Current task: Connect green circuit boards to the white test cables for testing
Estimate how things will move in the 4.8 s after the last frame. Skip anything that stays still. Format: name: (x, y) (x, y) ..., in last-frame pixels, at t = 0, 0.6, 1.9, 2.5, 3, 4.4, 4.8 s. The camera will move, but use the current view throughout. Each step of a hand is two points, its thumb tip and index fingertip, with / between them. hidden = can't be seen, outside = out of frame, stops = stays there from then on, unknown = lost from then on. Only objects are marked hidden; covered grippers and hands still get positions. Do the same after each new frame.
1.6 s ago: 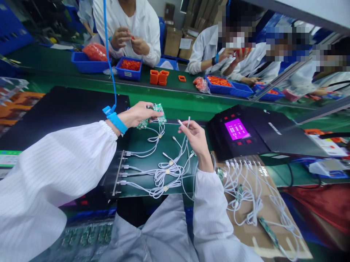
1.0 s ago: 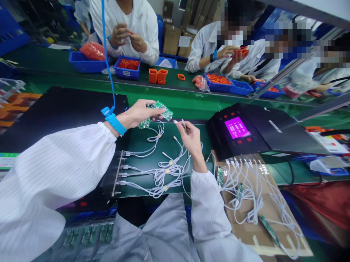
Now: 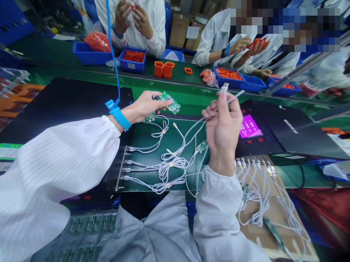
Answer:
green circuit board: (171, 103) (174, 97) (169, 100) (167, 96) (171, 103) (174, 105) (174, 106)
thin grey connector lead: (194, 138) (193, 161) (190, 163) (188, 163) (188, 163) (179, 115) (180, 115)
left hand: (175, 102)/(168, 100) (176, 95)/(169, 94) (175, 102)/(169, 102) (172, 96)/(164, 99) (174, 103)/(170, 102) (176, 107)/(177, 109) (177, 108)/(177, 110)
right hand: (223, 94)/(217, 97) (185, 108)/(183, 112) (203, 109)/(190, 115) (176, 122)/(182, 108) (180, 120)/(178, 112) (180, 110)/(178, 110) (182, 110)/(180, 110)

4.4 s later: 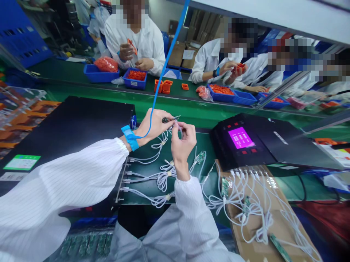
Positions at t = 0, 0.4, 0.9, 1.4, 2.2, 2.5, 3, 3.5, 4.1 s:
green circuit board: (172, 119) (172, 121) (173, 122) (173, 121) (173, 123) (174, 122) (165, 127) stops
thin grey connector lead: (176, 130) (177, 129) (176, 129) (175, 132) (177, 145) (182, 152) (182, 152) (185, 182) (185, 182)
left hand: (174, 121)/(175, 122) (175, 122)/(175, 123) (174, 124)/(176, 126) (175, 122)/(177, 124) (174, 125)/(175, 124) (159, 127)/(159, 120) (155, 132)/(157, 127) (165, 135)/(164, 134) (168, 137)/(164, 137)
right hand: (177, 124)/(176, 124) (179, 124)/(178, 124) (180, 124)/(178, 124) (187, 125)/(179, 124) (177, 128)/(175, 130) (177, 129)/(177, 130) (175, 137)/(176, 135) (184, 149)/(183, 150) (193, 159)/(194, 162)

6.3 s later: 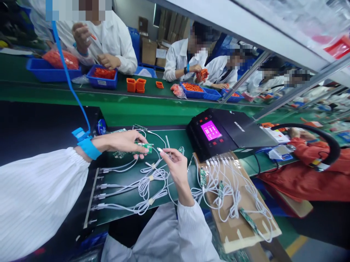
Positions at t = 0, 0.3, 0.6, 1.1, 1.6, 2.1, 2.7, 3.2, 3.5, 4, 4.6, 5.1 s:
green circuit board: (144, 148) (148, 148) (147, 148) (143, 140) (147, 138) (150, 138) (152, 138) (149, 138) (152, 136) (154, 139) (151, 134) (153, 131)
left hand: (153, 155)/(146, 156) (154, 154)/(150, 154) (156, 153)/(150, 152) (150, 143)/(140, 142) (153, 143)/(150, 135) (155, 143)/(148, 128) (157, 142)/(150, 129) (159, 148)/(149, 131) (160, 142)/(153, 134) (160, 144)/(147, 145) (155, 136)/(147, 138) (154, 131)/(147, 128)
right hand: (161, 152)/(162, 151) (162, 150)/(161, 150) (163, 151)/(163, 150) (160, 154)/(160, 152) (159, 152)/(158, 152) (160, 149)/(159, 149) (162, 149)/(160, 149) (160, 148)/(158, 150) (163, 147)/(160, 146) (164, 147)/(161, 147) (178, 149)/(175, 143) (179, 152)/(178, 148)

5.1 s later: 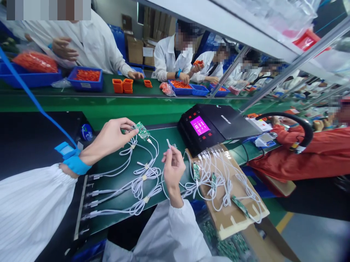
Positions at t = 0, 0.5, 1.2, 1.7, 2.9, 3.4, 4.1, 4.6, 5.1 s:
green circuit board: (141, 131) (147, 137) (147, 136) (145, 136) (147, 137) (147, 138) (144, 139) stops
thin grey connector lead: (162, 178) (168, 171) (167, 174) (169, 173) (176, 173) (175, 173) (162, 166) (154, 171) (151, 157)
left hand: (142, 131)/(135, 129) (146, 137)/(143, 136) (147, 139)/(144, 140) (145, 140)/(143, 140) (145, 141)/(146, 146) (146, 143)/(146, 147) (137, 135)/(135, 129) (128, 147)/(133, 139) (141, 145)/(139, 139)
right hand: (169, 150)/(168, 146) (151, 145)/(150, 137) (150, 144)/(148, 141) (148, 142)/(145, 140) (150, 142)/(147, 140) (149, 142)/(146, 140) (157, 130)/(157, 130) (139, 151)/(142, 148) (148, 170)/(147, 170)

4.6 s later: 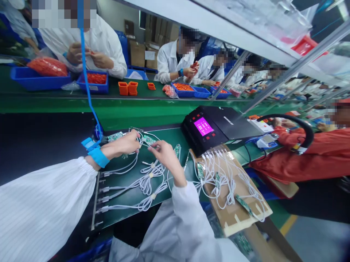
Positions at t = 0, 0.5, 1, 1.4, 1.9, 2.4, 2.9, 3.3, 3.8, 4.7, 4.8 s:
green circuit board: hidden (139, 154) (146, 163) (141, 172) (145, 163) (154, 156) (154, 158) (154, 159) (154, 162) (158, 163) (157, 162)
white bundled test cable: (153, 196) (154, 196) (156, 195) (155, 195) (154, 195) (153, 196) (153, 199) (153, 199) (153, 200) (160, 201) (160, 198)
thin grey connector lead: (164, 167) (160, 155) (160, 155) (160, 155) hidden hidden hidden hidden hidden hidden hidden
left hand: (137, 146)/(141, 138) (149, 144)/(146, 138) (156, 164)/(151, 164) (154, 175)/(151, 177) (159, 164)/(151, 162) (159, 155)/(158, 147) (159, 160)/(158, 156) (158, 161)/(158, 157) (158, 164)/(158, 160) (162, 167)/(161, 163) (163, 165)/(161, 162)
right hand: (146, 150)/(148, 147) (154, 168)/(153, 168) (156, 181)/(153, 178) (161, 177)/(157, 174) (160, 177)/(158, 176) (161, 176)/(160, 173) (167, 172)/(163, 176) (167, 171)/(163, 175) (165, 171)/(161, 176) (182, 180)/(173, 181) (185, 178)/(169, 181)

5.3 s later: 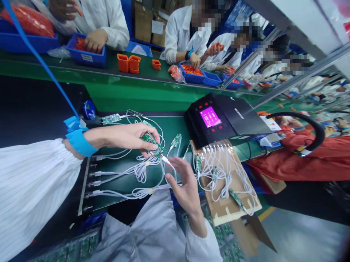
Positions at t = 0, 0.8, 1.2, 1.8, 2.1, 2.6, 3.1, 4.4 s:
green circuit board: (153, 146) (140, 155) (127, 162) (127, 163) (127, 163) hidden hidden hidden
white bundled test cable: (150, 191) (147, 192) (134, 197) (130, 200) (130, 200) hidden hidden hidden
left hand: (163, 151)/(159, 145) (145, 154)/(139, 151) (137, 166)/(129, 163) (132, 166)/(126, 166) (132, 166)/(127, 168) unknown
right hand: (169, 173)/(173, 164) (152, 172)/(146, 162) (134, 171)/(127, 166) (129, 171)/(123, 170) (129, 171)/(124, 171) (129, 172)/(124, 171) (128, 173)/(123, 173) (122, 169)/(119, 166)

